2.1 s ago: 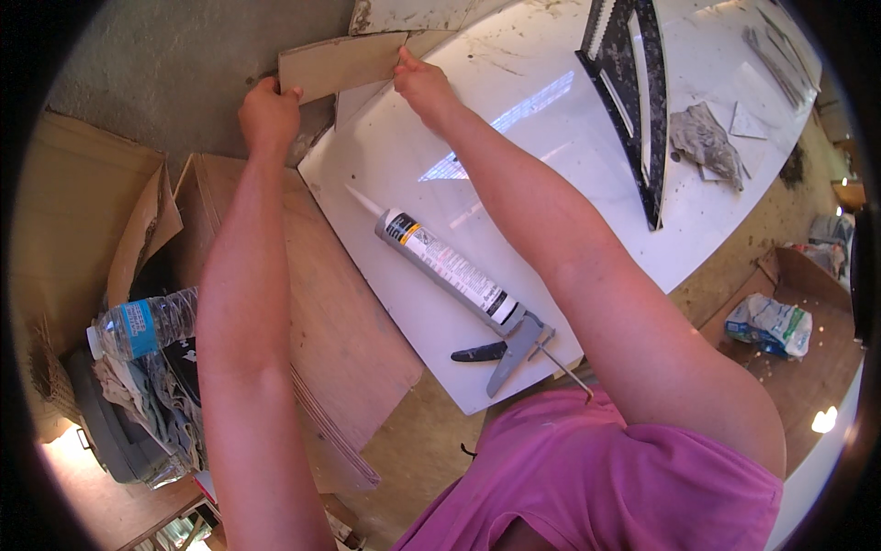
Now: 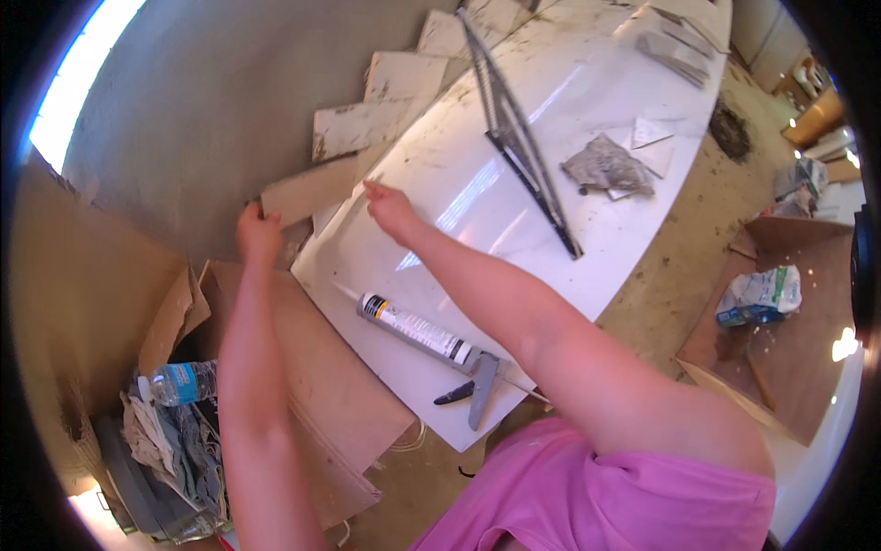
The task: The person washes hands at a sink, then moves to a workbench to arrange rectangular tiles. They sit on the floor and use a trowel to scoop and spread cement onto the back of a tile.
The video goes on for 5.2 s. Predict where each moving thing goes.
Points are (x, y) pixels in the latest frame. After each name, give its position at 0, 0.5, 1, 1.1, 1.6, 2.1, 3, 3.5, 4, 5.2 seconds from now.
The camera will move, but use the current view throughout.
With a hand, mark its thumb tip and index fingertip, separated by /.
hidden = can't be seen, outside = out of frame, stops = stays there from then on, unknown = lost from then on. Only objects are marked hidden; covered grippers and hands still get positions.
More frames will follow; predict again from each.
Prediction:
beige rectangular tile: (311, 190) (345, 261) (817, 339) (829, 330) (822, 254) (787, 119) (733, 32) (699, 25) stops
left hand: (275, 215)/(264, 208) (268, 259)/(259, 252) (791, 278)/(803, 273) (809, 275)/(819, 270) (818, 267)/(793, 226) (793, 145)/(762, 118) (729, 48)/(720, 47) (697, 30)/(689, 42) (691, 30)/(683, 39) (762, 118)/(757, 126)
right hand: (370, 209)/(362, 183) (516, 293)/(490, 245) (769, 390)/(757, 284) (787, 378)/(778, 285) (808, 290)/(794, 258) (793, 158)/(775, 141) (734, 68)/(732, 42) (707, 50)/(694, 25) (707, 45)/(685, 26) outside

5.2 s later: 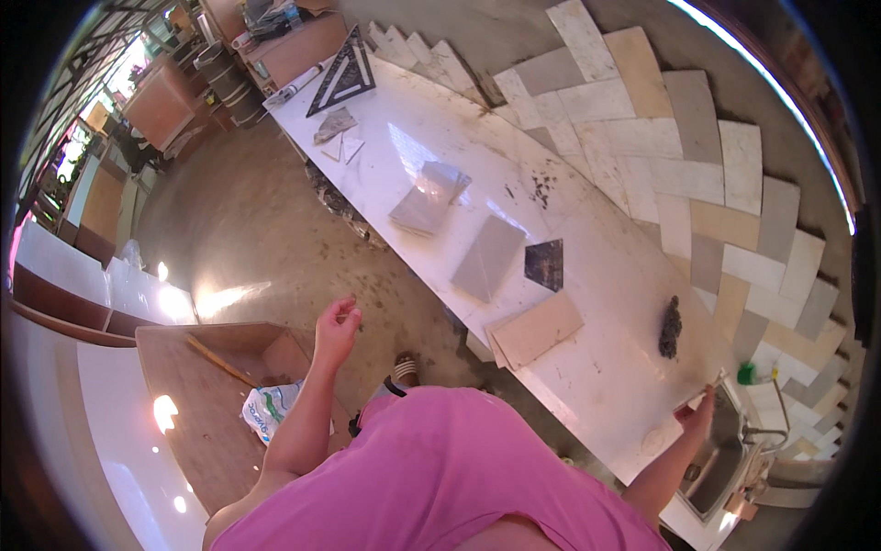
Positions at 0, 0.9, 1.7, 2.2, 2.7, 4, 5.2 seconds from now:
white rectangular tile with tan back: (692, 406) (245, 212) (234, 125) (283, 65) (327, 46) (368, 35) (374, 36)
left hand: (359, 309)/(355, 299) (229, 211)/(240, 217) (214, 138)/(217, 135) (270, 62)/(275, 58) (317, 36)/(323, 33) (363, 25)/(366, 23) (372, 25)/(374, 23)
right hand: (706, 386)/(698, 390) (283, 251)/(269, 210) (265, 130)/(267, 128) (308, 83)/(313, 79) (342, 68)/(349, 66) (378, 60)/(392, 56) (381, 55)/(393, 55)

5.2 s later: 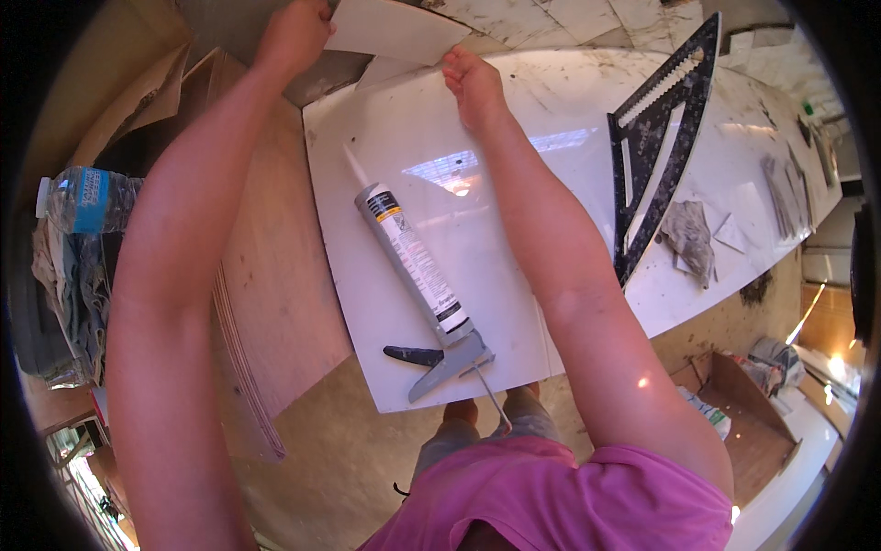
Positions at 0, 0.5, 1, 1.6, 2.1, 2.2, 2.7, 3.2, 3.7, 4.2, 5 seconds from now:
white rectangular tile with tan back: (395, 30) (400, 38) (418, 44) (419, 43) (415, 41) (414, 39) (407, 38) (403, 35) stops
left hand: (328, 26)/(318, 23) (332, 22)/(326, 19) (334, 16)/(331, 13) stops

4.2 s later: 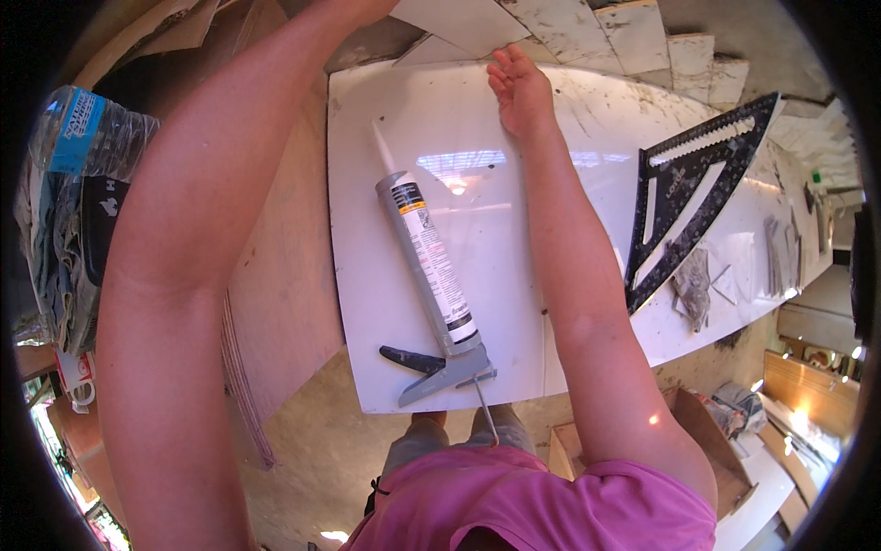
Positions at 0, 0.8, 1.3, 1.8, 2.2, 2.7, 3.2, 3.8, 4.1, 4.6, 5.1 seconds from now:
white rectangular tile with tan back: (461, 21) (455, 17) (461, 14) (422, 36) (637, 246) (718, 438) (746, 454) (762, 376) (781, 359) (786, 334) (763, 312)
left hand: outside outside outside outside (648, 159)/(700, 143) (747, 480)/(785, 452) (735, 472)/(744, 439) (777, 358)/(765, 372) (791, 343)/(781, 361) (793, 321)/(787, 335) (770, 302)/(763, 313)
right hand: (508, 64)/(510, 47) (505, 63)/(509, 48) (501, 61)/(502, 47) (498, 86)/(513, 69) (583, 325)/(619, 253) (691, 463)/(696, 455) (720, 479)/(722, 474) (709, 461)/(706, 460) (723, 447)/(718, 448) (757, 385)/(753, 389) (738, 351)/(736, 355)

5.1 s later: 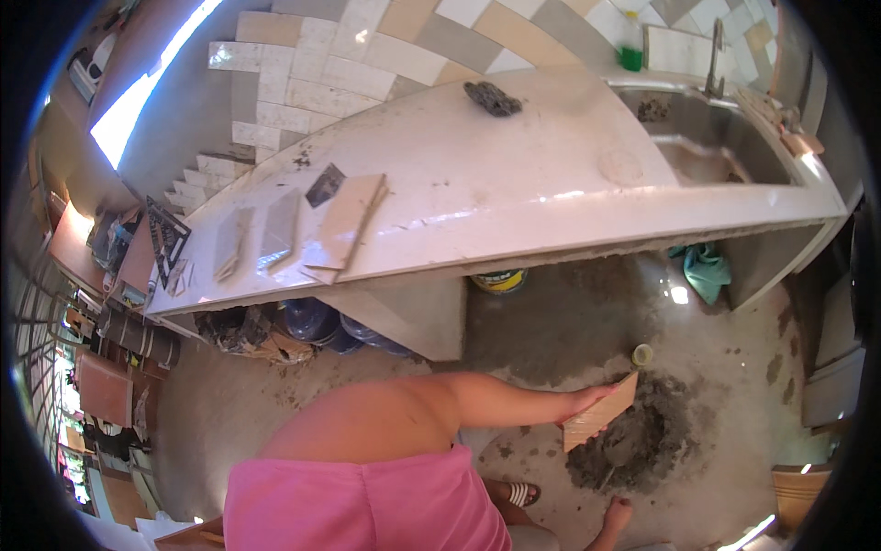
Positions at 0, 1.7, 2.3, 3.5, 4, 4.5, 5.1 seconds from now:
white rectangular tile with tan back: (600, 410) (611, 360) (615, 362) (624, 372) stops
metal trowel: (613, 468) hidden (640, 452) (642, 440) (647, 433) (616, 451) (613, 448)
left hand: (615, 385)/(615, 414) (624, 348)/(634, 362) (621, 335)/(631, 357) (635, 347)/(639, 367) stops
right hand: (618, 497)/(616, 503) (635, 468)/(642, 467) (629, 467)/(630, 470) (627, 460)/(631, 460) (631, 455)/(635, 455) (602, 476)/(608, 476) (601, 474)/(604, 477)

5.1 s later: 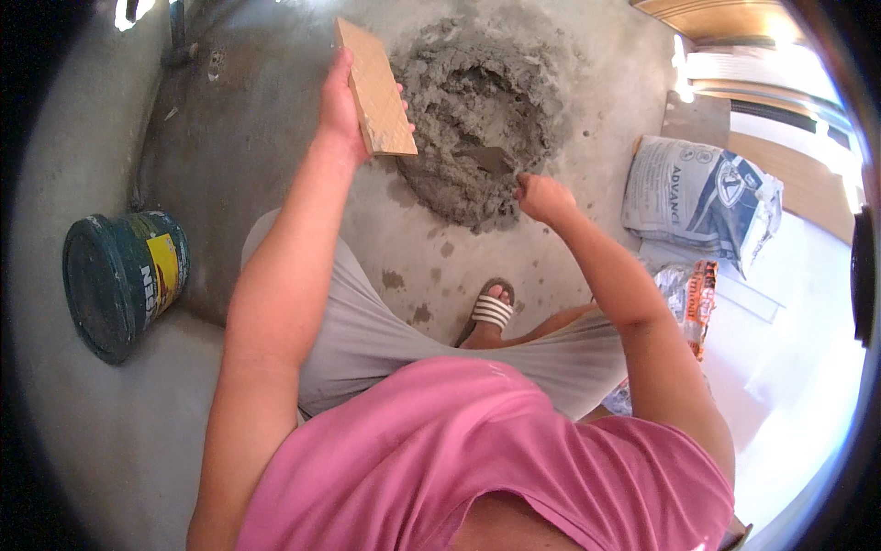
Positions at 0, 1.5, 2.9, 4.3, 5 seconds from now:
white rectangular tile with tan back: (376, 88) (394, 90) (372, 87) (388, 89) (376, 89)
metal trowel: (490, 160) (533, 132) (484, 154) (499, 144) (533, 96)
left hand: (345, 49)/(386, 63) (369, 47)/(406, 66) (339, 49)/(381, 60) (360, 48)/(397, 63) (347, 51)/(388, 67)
right hand: (521, 192)/(526, 188) (547, 161)/(551, 163) (507, 182)/(513, 196) (522, 168)/(532, 175) (549, 126)/(554, 129)

